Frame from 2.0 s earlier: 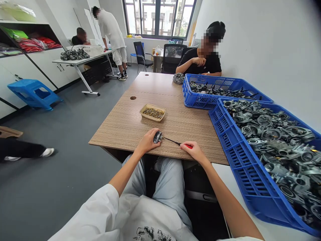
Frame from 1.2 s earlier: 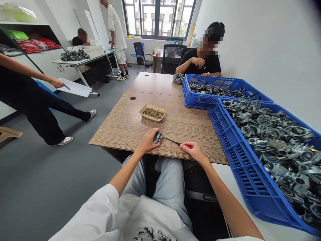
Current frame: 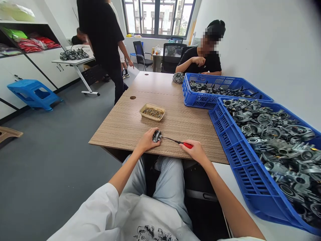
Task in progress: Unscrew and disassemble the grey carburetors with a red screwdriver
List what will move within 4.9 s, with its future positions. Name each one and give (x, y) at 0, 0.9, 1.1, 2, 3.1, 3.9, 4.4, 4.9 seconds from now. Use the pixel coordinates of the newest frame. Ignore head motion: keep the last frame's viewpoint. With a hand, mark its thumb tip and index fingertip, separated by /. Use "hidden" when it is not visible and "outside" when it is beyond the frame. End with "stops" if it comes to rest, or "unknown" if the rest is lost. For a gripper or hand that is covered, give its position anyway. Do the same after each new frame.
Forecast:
grey metal carburetor: (157, 136) (158, 136) (155, 134) (152, 129) (156, 133) stops
left hand: (159, 141)/(160, 130) (160, 140)/(160, 130) (159, 137)/(158, 129) (152, 127)/(151, 124) (158, 134)/(158, 129) (158, 133)/(156, 133) stops
right hand: (180, 144)/(180, 146) (185, 140)/(183, 146) (184, 140)/(182, 145) (182, 143)/(181, 145) (178, 144)/(177, 149) (176, 145)/(175, 145) (177, 146)/(173, 141) (179, 139)/(179, 146)

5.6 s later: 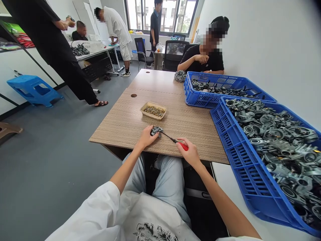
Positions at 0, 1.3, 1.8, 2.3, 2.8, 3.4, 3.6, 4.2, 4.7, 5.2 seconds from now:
red-handled screwdriver: (175, 141) (175, 142) (174, 142) (174, 142) (174, 141) (174, 142) (174, 142) (176, 143) (186, 135) (188, 136)
left hand: (158, 132)/(157, 131) (158, 132)/(157, 131) (158, 132)/(157, 131) (159, 133)/(157, 132) (158, 133)/(157, 132) (158, 133)/(157, 132) (158, 133)/(157, 132) (159, 133)/(158, 129) (161, 136)/(161, 126) (159, 125)/(158, 120)
right hand: (177, 143)/(176, 141) (178, 140)/(176, 147) (175, 143)/(178, 152) (175, 145)/(180, 151) (175, 144)/(179, 150) (174, 143)/(177, 152) (174, 143)/(177, 152) (177, 142)/(180, 152) (188, 136)/(188, 144) (189, 137)/(188, 144)

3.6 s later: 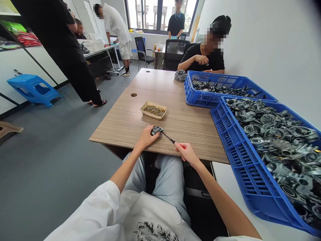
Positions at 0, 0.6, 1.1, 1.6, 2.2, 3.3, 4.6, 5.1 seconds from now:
red-handled screwdriver: (174, 141) (176, 142) (186, 135) stops
left hand: (158, 132)/(157, 131) (159, 132)/(158, 128) (161, 135)/(161, 125) (159, 124)/(159, 120) (154, 111)/(154, 111) (155, 113)/(156, 113) (157, 112)/(156, 114) (161, 129)/(160, 129)
right hand: (174, 142)/(177, 151) (177, 142)/(180, 151) (188, 136)/(188, 143) stops

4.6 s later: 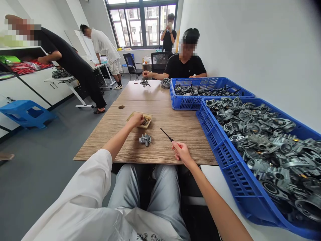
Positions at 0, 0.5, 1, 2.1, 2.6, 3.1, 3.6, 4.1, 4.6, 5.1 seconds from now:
red-handled screwdriver: (171, 139) (171, 140) (171, 140) (170, 142) (163, 146) stops
left hand: (143, 120)/(142, 123) (144, 138)/(143, 138) (144, 142)/(143, 141) (149, 138)/(150, 131) (146, 138)/(149, 131) stops
right hand: (172, 141)/(173, 148) (172, 141)/(173, 148) (171, 142)/(173, 149) (170, 142)/(170, 148) (165, 150)/(165, 148) (165, 151)/(164, 148) (164, 150)/(166, 149) (165, 148)/(166, 149) (165, 151)/(169, 149) (166, 148)/(170, 149)

